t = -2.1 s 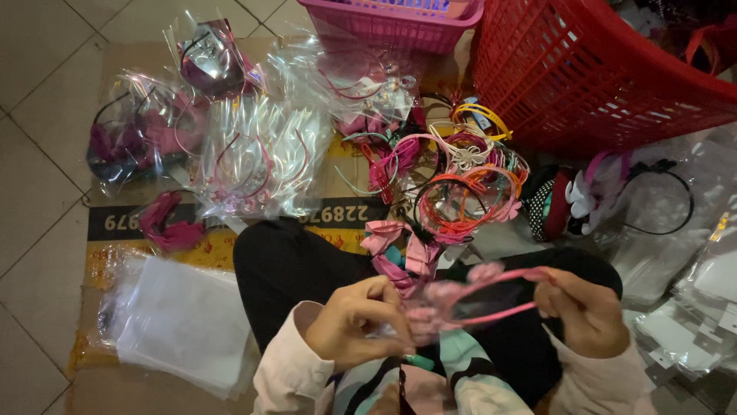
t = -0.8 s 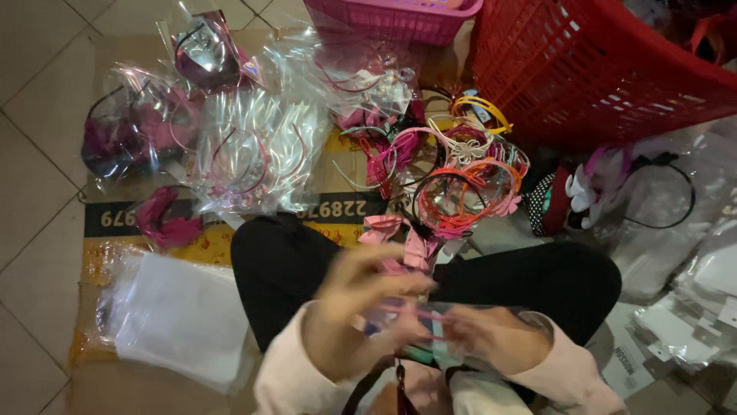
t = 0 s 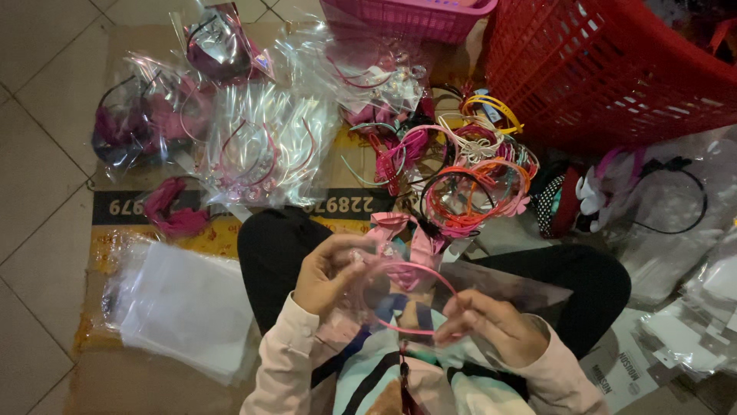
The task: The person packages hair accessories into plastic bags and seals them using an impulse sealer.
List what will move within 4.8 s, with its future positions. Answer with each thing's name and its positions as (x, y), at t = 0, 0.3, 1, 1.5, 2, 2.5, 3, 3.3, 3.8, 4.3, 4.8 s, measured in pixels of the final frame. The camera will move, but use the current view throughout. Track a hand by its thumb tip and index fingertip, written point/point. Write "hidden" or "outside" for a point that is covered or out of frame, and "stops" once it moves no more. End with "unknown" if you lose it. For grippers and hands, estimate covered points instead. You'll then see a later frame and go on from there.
pink beaded headband in clear plastic bag: (409, 299) (349, 244) (246, 162) stops
long white hanging strip: hidden hidden hidden hidden (455, 266) (421, 294) (326, 260) (308, 239) (306, 260) (301, 232) (320, 227)
bunch of pink and blue fabric bow headbands: (405, 246) (405, 246) (405, 246) (405, 246) (405, 246) (405, 246) (397, 237) (378, 226) (437, 206) (432, 245) (431, 263)
left hand: (360, 262)/(367, 247) (310, 228)/(306, 223) (229, 196)/(227, 201) (237, 192)/(195, 211) (334, 225)/(329, 217) (420, 295)/(425, 294) (327, 256)/(325, 250) (316, 244)/(317, 241) (295, 246)/(301, 243) (320, 244)/(320, 238) (339, 242)/(330, 232)
right hand: (467, 312)/(449, 315) (513, 266)/(497, 261) (458, 259)/(459, 257) (444, 258)/(443, 246) (452, 249)/(458, 232) (408, 325)/(421, 312) (403, 264)/(409, 245) (387, 273)/(380, 252) (480, 228)/(481, 224) (463, 258)/(458, 236) (370, 254)/(372, 235)

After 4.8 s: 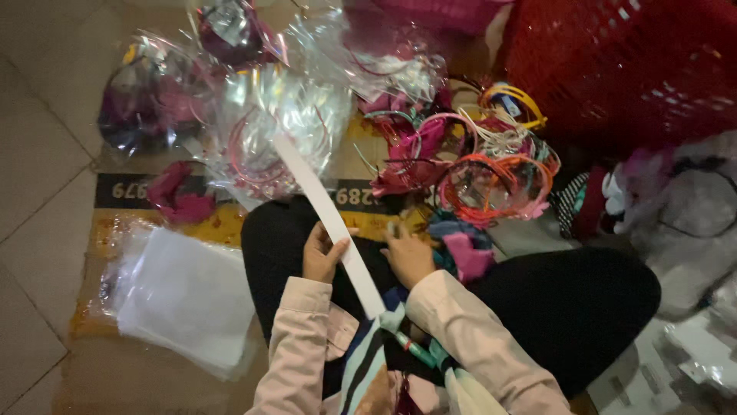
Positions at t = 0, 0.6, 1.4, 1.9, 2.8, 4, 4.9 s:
pink beaded headband in clear plastic bag: (260, 156) (260, 156) (260, 156) (260, 156) (260, 156) (257, 149) (387, 175)
long white hanging strip: (332, 221) (363, 203) (428, 196) (428, 189) (361, 198) (432, 197) (433, 202)
long white hanging strip: hidden hidden (432, 191) (432, 181) (480, 170) (470, 157) (470, 157)
left hand: (350, 238)/(341, 227) (393, 252)/(381, 236) (422, 242)/(409, 228) (410, 240)/(404, 228) (376, 216)/(373, 204) (238, 143)/(221, 138) (353, 161)/(344, 142)
right hand: (381, 252)/(384, 232) (406, 215)/(399, 208) (417, 214)/(422, 192) (413, 214)/(409, 198) (488, 175)/(495, 162) (434, 198)/(438, 176) (468, 131)/(461, 110)

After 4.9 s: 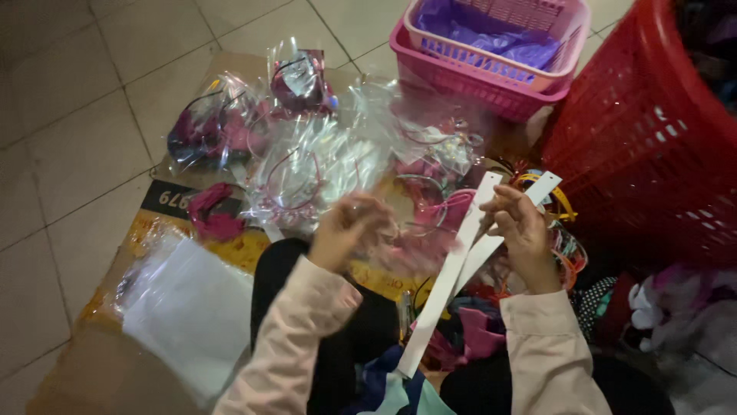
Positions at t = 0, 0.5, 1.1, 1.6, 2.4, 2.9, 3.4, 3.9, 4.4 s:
pink beaded headband in clear plastic bag: (412, 236) (459, 255) (459, 220) (455, 235) (439, 227) (445, 251) (459, 259) (471, 249) (472, 250)
left hand: (383, 218)/(378, 200) (432, 232)/(432, 216) (406, 233)/(399, 214) (397, 240)/(394, 220) (389, 231)/(380, 208) (405, 235)/(403, 209) (401, 215)/(421, 214) (409, 213)/(430, 217) (414, 212)/(435, 217)
right hand: (498, 212)/(494, 190) (490, 235)/(491, 212) (531, 220)/(569, 191) (520, 225)/(554, 189) (537, 220)/(526, 221) (495, 259)/(468, 254) (494, 254)/(474, 249) (515, 238)/(503, 258) (511, 242)/(506, 257)

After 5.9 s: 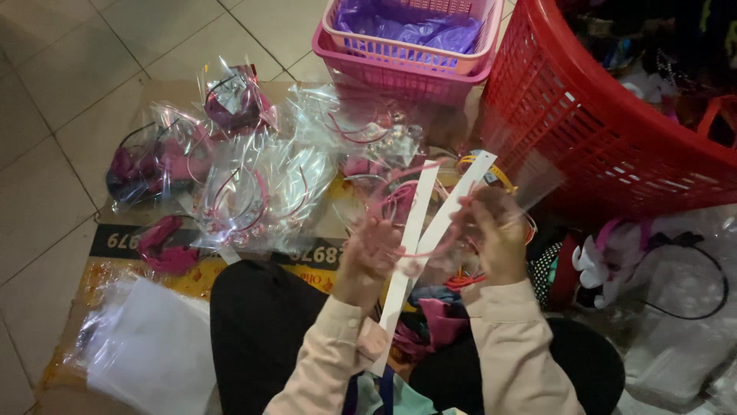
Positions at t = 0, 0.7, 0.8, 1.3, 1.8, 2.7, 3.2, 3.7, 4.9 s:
pink beaded headband in clear plastic bag: (417, 217) (416, 263) (419, 261) (418, 256) (421, 260) (419, 257) (418, 254) (416, 254) (415, 265)
left hand: (352, 235)/(372, 220) (385, 241)/(384, 224) (384, 238)/(384, 223) (370, 213)/(375, 200) (359, 219)/(377, 210) (382, 216)/(379, 207) (390, 209)/(379, 196) (386, 214)/(378, 196) (384, 221)/(382, 213)
right hand: (473, 203)/(479, 192) (454, 222)/(446, 202) (462, 219)/(452, 199) (469, 217)/(457, 201) (472, 216)/(455, 220) (456, 228)/(453, 217) (464, 219)/(464, 195) (462, 221)/(456, 206) (450, 237)/(442, 222)

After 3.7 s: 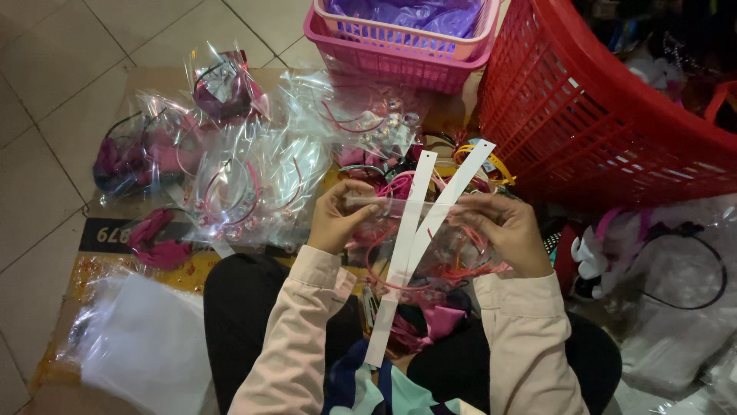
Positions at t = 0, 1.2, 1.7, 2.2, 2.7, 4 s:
pink beaded headband in clear plastic bag: (415, 249) (413, 261) (412, 263) (408, 263) (406, 263) (428, 256)
left hand: (383, 208)/(375, 190) (381, 216)/(379, 207) (360, 227)/(374, 222) (379, 225)/(377, 208) (371, 230)/(372, 222) (401, 224)/(389, 199)
right hand: (461, 215)/(455, 200) (449, 232)/(440, 216) (458, 231)/(439, 228) (447, 232)/(440, 218) (455, 233)/(441, 229) (452, 228)/(452, 229)

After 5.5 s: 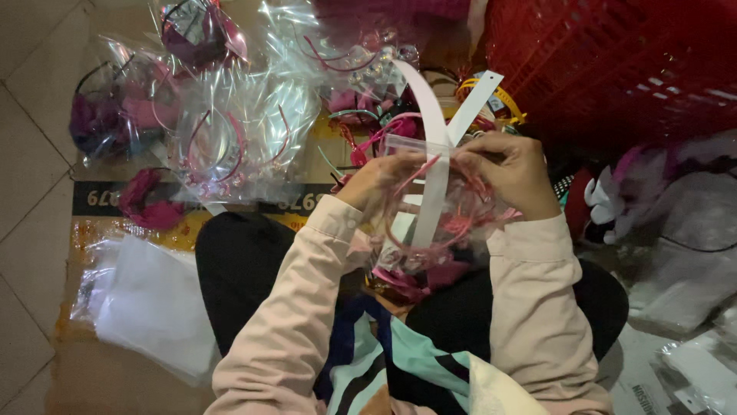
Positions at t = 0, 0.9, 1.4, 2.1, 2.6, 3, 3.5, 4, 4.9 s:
pink beaded headband in clear plastic bag: (432, 202) (420, 223) (410, 228) (275, 204) (252, 196) (255, 203) (389, 241) (397, 249) (408, 248)
long white hanging strip: (435, 156) (418, 131) (412, 127) (180, 178) (113, 178) (155, 186) (357, 138) (395, 133) (402, 142)
small metal and yellow stapler: (364, 265) (364, 265) (364, 265) (364, 265) (361, 251) (359, 242) (469, 163) (417, 200) (426, 183)
left hand: (410, 151)/(439, 155) (402, 178)/(417, 177) (416, 198)/(407, 192) (223, 202)/(214, 192) (190, 192)/(179, 192) (189, 198)/(178, 199) (365, 228)/(367, 220) (391, 214)/(389, 202) (411, 223)/(397, 203)
right hand: (455, 159)/(456, 157) (430, 187)/(430, 174) (407, 193)/(419, 179) (370, 218)/(368, 213) (365, 254)/(368, 249) (351, 232)/(362, 220) (443, 173)/(467, 137) (404, 223)/(423, 186) (415, 193)/(436, 174)

